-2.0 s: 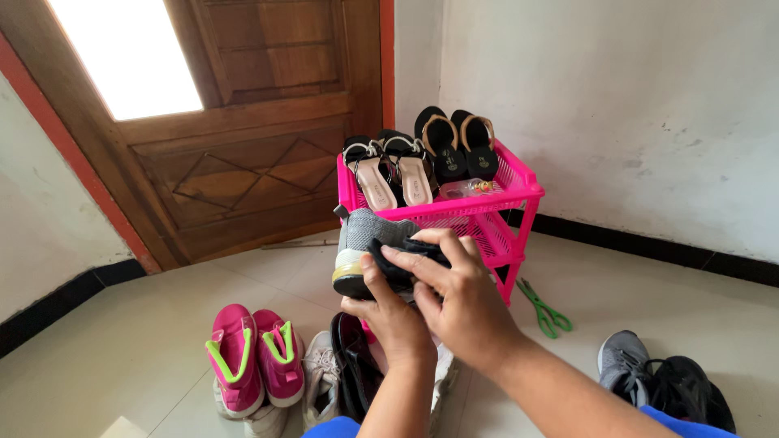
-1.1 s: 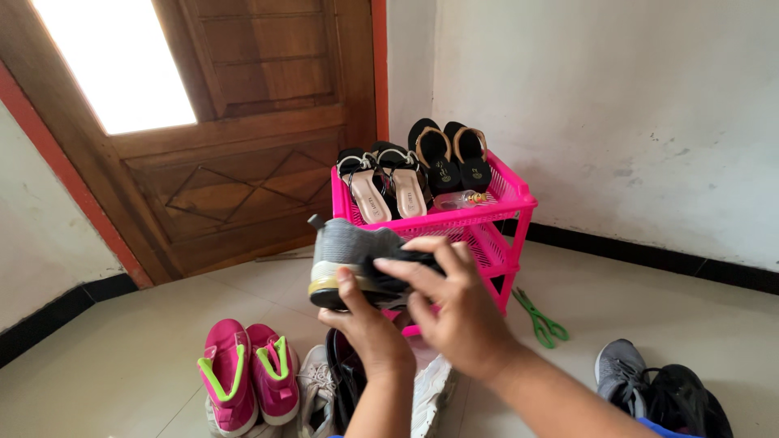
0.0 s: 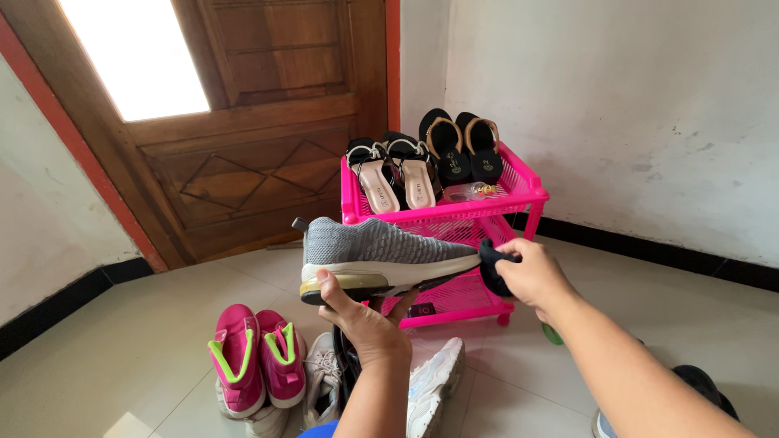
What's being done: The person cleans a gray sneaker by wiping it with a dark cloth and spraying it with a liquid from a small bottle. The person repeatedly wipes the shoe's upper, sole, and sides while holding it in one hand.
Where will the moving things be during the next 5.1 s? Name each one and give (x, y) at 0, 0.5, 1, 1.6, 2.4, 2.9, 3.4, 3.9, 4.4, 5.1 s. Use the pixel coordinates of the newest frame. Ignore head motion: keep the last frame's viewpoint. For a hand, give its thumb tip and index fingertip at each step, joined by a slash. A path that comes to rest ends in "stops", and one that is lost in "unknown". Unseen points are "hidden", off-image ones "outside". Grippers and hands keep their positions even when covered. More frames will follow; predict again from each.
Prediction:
gray knit sneaker: (382, 257) (372, 249) (374, 253) (368, 249) (387, 248) (386, 250) (390, 247) (390, 248) (384, 262) (373, 252)
dark cloth: (493, 265) (412, 252) (432, 277) (417, 274) (435, 243) (433, 231) (432, 229) (435, 228) (468, 224) (412, 246)
left hand: (323, 276)/(324, 286) (372, 269)/(360, 276) (349, 263)/(341, 270) (352, 260)/(338, 269) (378, 257)/(349, 262) (399, 262)/(369, 263) (402, 261)/(370, 263) (398, 261)/(369, 263) (351, 256)/(336, 271) (364, 261)/(346, 269)
right hand: (500, 267)/(494, 255) (423, 272)/(411, 244) (444, 282)/(427, 263) (428, 286)/(411, 268) (442, 247)/(424, 242) (413, 264)/(417, 253) (418, 266)/(428, 255) (423, 264)/(434, 254) (447, 254)/(459, 249) (415, 265)/(412, 220)

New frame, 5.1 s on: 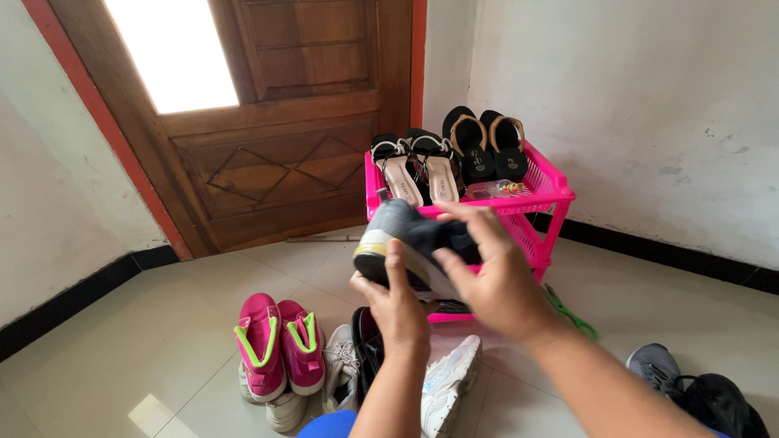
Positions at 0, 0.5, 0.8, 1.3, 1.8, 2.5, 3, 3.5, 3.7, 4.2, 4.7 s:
gray knit sneaker: (399, 243) (394, 249) (388, 245) (382, 247) (374, 247) (395, 204) (363, 152) (384, 196) (387, 200) (338, 237) (306, 250)
dark cloth: (441, 237) (457, 272) (436, 239) (451, 265) (491, 241) (467, 233) (479, 230) (502, 236) (505, 236) (430, 248) (372, 273)
left hand: (391, 251)/(371, 260) (368, 249)/(357, 258) (380, 251)/(364, 261) (346, 252)/(343, 263) (304, 256)/(331, 251) (384, 206)/(356, 227) (302, 102)/(296, 139) (301, 179)/(325, 191) (392, 193)/(364, 194) (360, 236)/(304, 252) (328, 250)/(287, 264)
right hand: (443, 256)/(442, 212) (468, 292)/(452, 277) (454, 261)/(435, 235) (468, 285)/(450, 266) (504, 256)/(492, 237) (474, 248)/(466, 225) (488, 232)/(481, 212) (508, 225)/(503, 212) (512, 226)/(508, 216) (432, 257)/(428, 240) (388, 294)/(371, 276)

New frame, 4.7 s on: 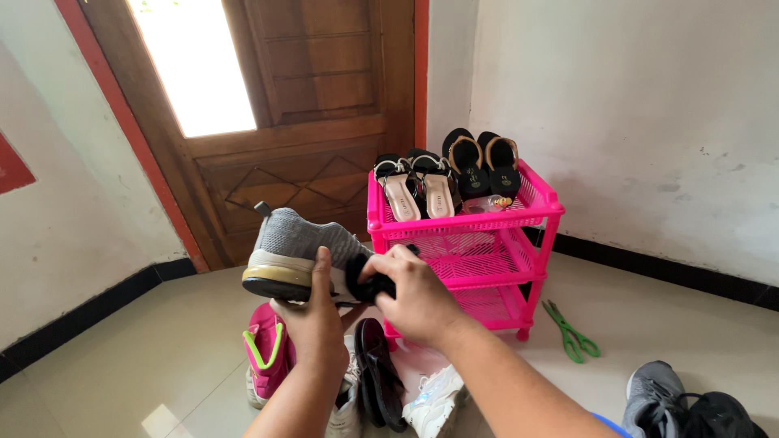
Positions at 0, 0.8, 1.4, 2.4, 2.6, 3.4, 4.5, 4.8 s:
gray knit sneaker: (307, 255) (312, 251) (318, 252) (322, 255) (333, 256) (346, 253) (313, 248) (301, 249)
dark cloth: (366, 277) (379, 270) (374, 258) (420, 268) (412, 236) (389, 235) (413, 249) (368, 263)
left hand: (325, 254)/(290, 269) (329, 249)/(296, 264) (335, 250)/(303, 259) (321, 246)/(295, 261) (327, 249)/(300, 262) (353, 251)/(319, 255) (302, 245)/(273, 264) (303, 244)/(275, 262)
right hand: (381, 297)/(366, 279) (395, 284)/(379, 270) (396, 278)/(372, 258) (435, 284)/(421, 267) (419, 249)/(408, 227) (400, 256)/(384, 229) (420, 263)/(410, 237) (388, 283)/(368, 260)

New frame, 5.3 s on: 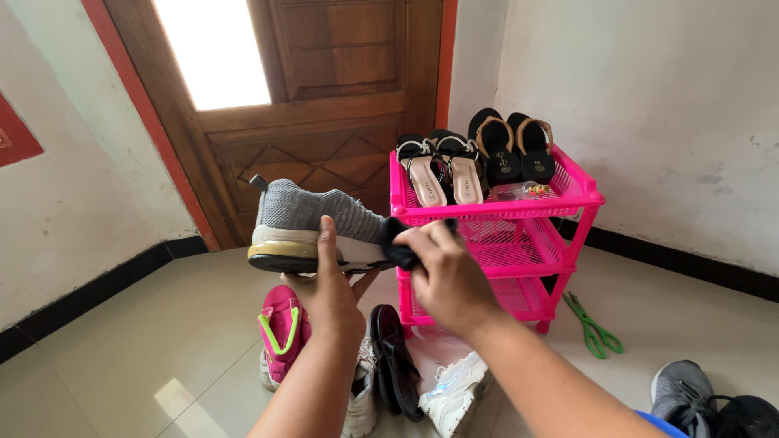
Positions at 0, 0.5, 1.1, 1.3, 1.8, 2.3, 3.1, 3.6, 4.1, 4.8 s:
gray knit sneaker: (321, 229) (329, 227) (323, 203) (321, 185) (342, 135) (342, 134) (389, 122) (376, 111) (376, 112) (412, 111)
dark cloth: (399, 243) (433, 233) (430, 224) (416, 206) (383, 171) (437, 158) (502, 96) (471, 146) (472, 137) (465, 127)
left hand: (330, 224)/(298, 241) (330, 225)/(294, 246) (325, 199)/(284, 222) (329, 176)/(289, 203) (354, 134)/(315, 155) (357, 132)/(317, 153) (377, 113)/(360, 132) (363, 104)/(348, 125) (353, 102)/(354, 122) (420, 105)/(390, 117)
right hand: (417, 266)/(400, 242) (442, 250)/(433, 230) (440, 243)/(429, 217) (429, 227)/(415, 199) (402, 191)/(382, 163) (446, 170)/(437, 143) (512, 110)/(497, 82) (476, 156)/(466, 136) (476, 147)/(468, 129) (466, 138)/(462, 110)

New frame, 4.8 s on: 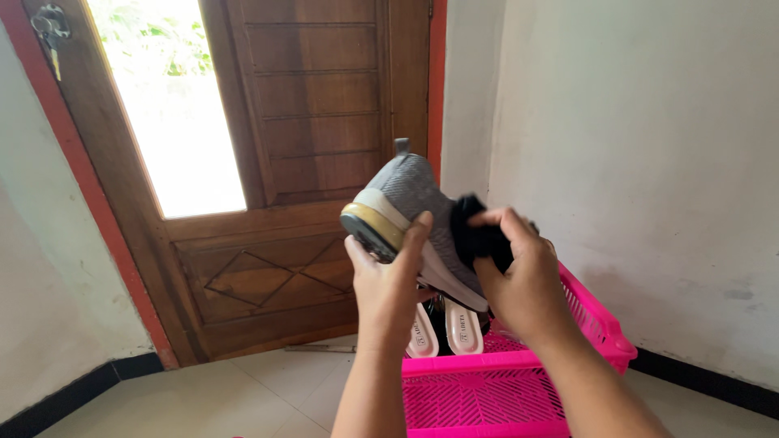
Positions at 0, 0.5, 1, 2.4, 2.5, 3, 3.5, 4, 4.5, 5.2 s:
gray knit sneaker: (414, 225) (421, 218) (405, 227) (446, 221) (451, 220) (397, 257) (360, 255) (372, 259) (375, 267) (379, 287)
dark cloth: (477, 235) (485, 189) (469, 199) (555, 259) (558, 254) (519, 262) (457, 325) stops
small clear spray bottle with gold nozzle: (555, 394) (555, 394) (555, 394) (555, 394) (555, 394) (555, 394) (526, 338) (514, 314) (523, 258) (512, 297)
left hand: (426, 222)/(386, 229) (465, 235)/(396, 202) (440, 252)/(372, 207) (421, 263)/(366, 193) (392, 238)/(362, 234) (364, 249)/(381, 266) (341, 260)/(357, 266) (345, 258)/(365, 273) (340, 261)/(365, 268) (343, 288)/(368, 297)
right hand: (483, 255)/(477, 223) (476, 224)/(463, 187) (462, 245)/(446, 216) (526, 216)/(513, 224) (529, 216)/(528, 227) (504, 254)/(496, 247) (457, 333)/(446, 310) (522, 321)/(540, 315) (543, 233)/(523, 235) (476, 274)/(475, 251)

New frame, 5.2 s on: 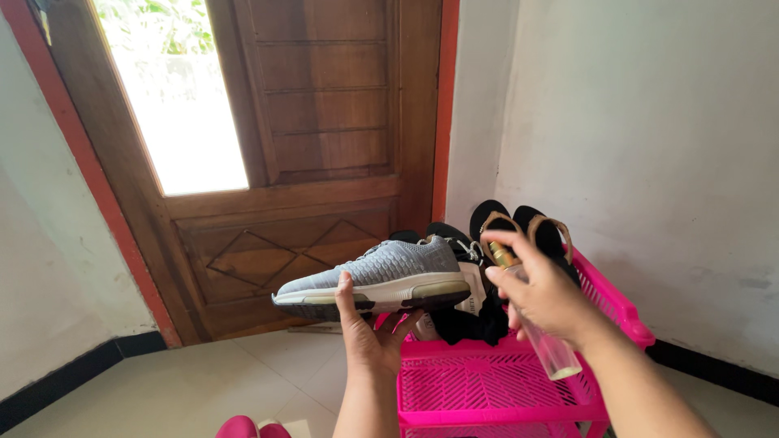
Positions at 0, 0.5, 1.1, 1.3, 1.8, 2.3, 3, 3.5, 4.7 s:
small clear spray bottle with gold nozzle: (536, 316) (492, 322) (474, 323) (469, 323) (425, 315) (449, 327) (550, 297) (567, 302) (557, 319)
right hand: (485, 267)/(484, 241) (460, 279)/(464, 254) (445, 282)/(448, 256) (440, 280)/(443, 254) (404, 294)/(406, 264) (423, 284)/(425, 259) (526, 252)/(539, 223) (572, 275)/(584, 268) (451, 338)/(473, 304)

